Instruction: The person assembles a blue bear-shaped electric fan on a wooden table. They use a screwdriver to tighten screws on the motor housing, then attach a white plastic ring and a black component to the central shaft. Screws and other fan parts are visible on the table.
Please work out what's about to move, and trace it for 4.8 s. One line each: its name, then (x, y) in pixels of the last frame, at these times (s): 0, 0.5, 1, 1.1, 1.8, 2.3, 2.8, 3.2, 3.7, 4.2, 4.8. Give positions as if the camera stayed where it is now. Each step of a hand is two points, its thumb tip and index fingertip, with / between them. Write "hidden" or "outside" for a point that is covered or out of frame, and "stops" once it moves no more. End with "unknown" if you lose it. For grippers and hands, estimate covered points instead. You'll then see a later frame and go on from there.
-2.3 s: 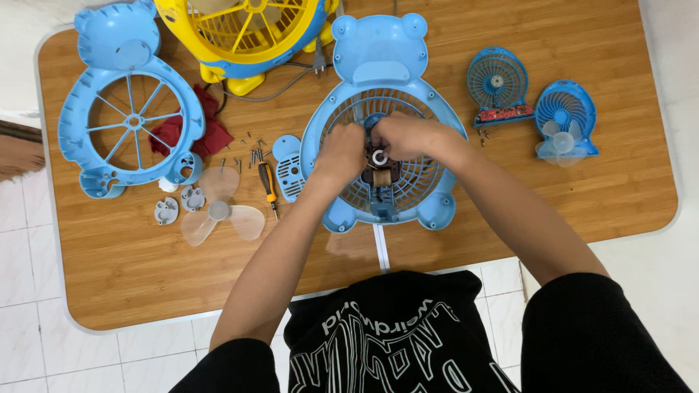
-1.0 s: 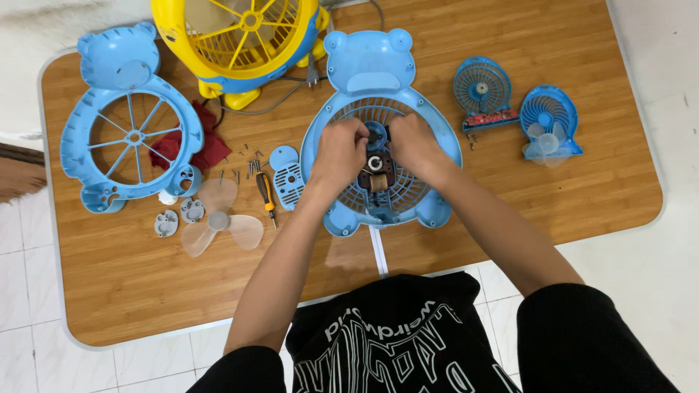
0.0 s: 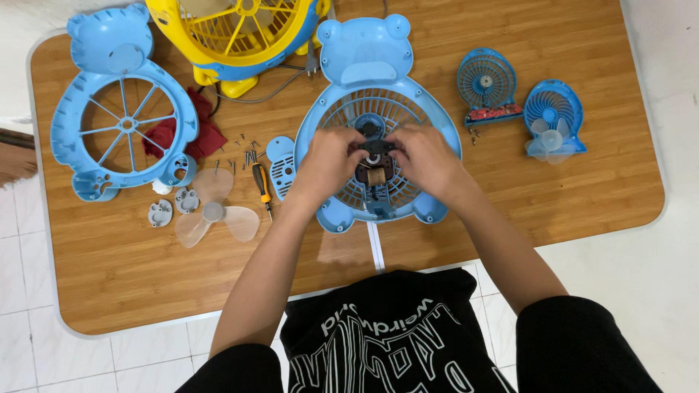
left hand: (365, 154)/(364, 142) (364, 161)/(363, 150) (361, 161)/(361, 151) (360, 160)/(361, 152) (356, 154)/(360, 150) (353, 154)/(353, 148) (352, 169)/(351, 155) (359, 148)/(360, 137) (361, 153)/(358, 148) (357, 153)/(355, 144) (324, 133)/(324, 128)
right hand: (395, 154)/(390, 142) (396, 159)/(390, 148) (394, 159)/(387, 150) (395, 158)/(387, 149) (391, 151)/(387, 150) (385, 160)/(379, 141) (381, 161)/(376, 147) (383, 161)/(373, 147) (395, 154)/(381, 143) (391, 147)/(381, 142) (343, 133)/(337, 125)

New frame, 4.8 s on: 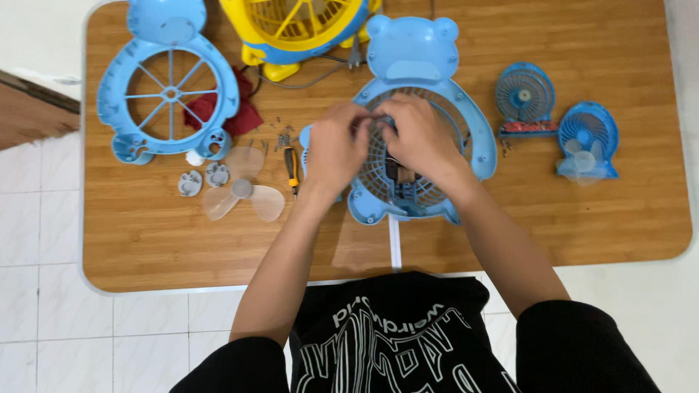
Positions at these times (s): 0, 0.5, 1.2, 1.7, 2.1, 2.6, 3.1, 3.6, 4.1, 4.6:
orange and black screwdriver: (292, 172) (292, 172) (255, 144) (248, 140) (243, 140) (243, 143) (237, 145) (224, 150) (211, 148) (284, 118)
long metal screw: hidden hidden hidden hidden hidden hidden hidden (275, 139) (278, 122) (372, 120)
left hand: (365, 125)/(367, 119) (290, 157)/(278, 135) (254, 137)/(239, 118) (245, 134)/(231, 115) (240, 133)/(224, 117) (240, 136)/(224, 120) (234, 136)/(217, 121) (219, 142)/(201, 128) (199, 142)/(181, 128) (272, 114)/(248, 93)
right hand: (383, 127)/(378, 119) (312, 144)/(296, 145) (302, 124)/(291, 125) (285, 141)/(286, 135) (285, 142)/(283, 134) (280, 132)/(279, 130) (289, 134)/(290, 124) (278, 133)/(285, 123) (282, 129)/(271, 116) (373, 121)/(374, 112)

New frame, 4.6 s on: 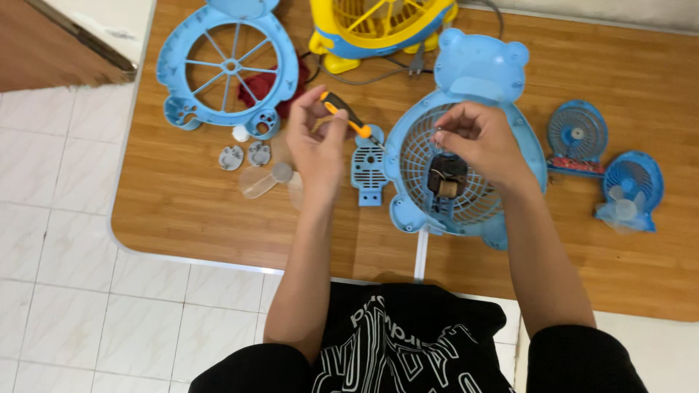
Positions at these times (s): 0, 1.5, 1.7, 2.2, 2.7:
orange and black screwdriver: (351, 118) (456, 148) (460, 148) (479, 148) (477, 149)
left hand: (343, 112)/(323, 88) (456, 155)/(456, 132) (460, 155)/(463, 134) (469, 157)/(488, 137) (462, 160)/(474, 126)
right hand: (437, 136)/(440, 127) (451, 168)/(456, 152) (451, 167)/(459, 152) (482, 157)/(488, 140) (483, 153)/(476, 139)

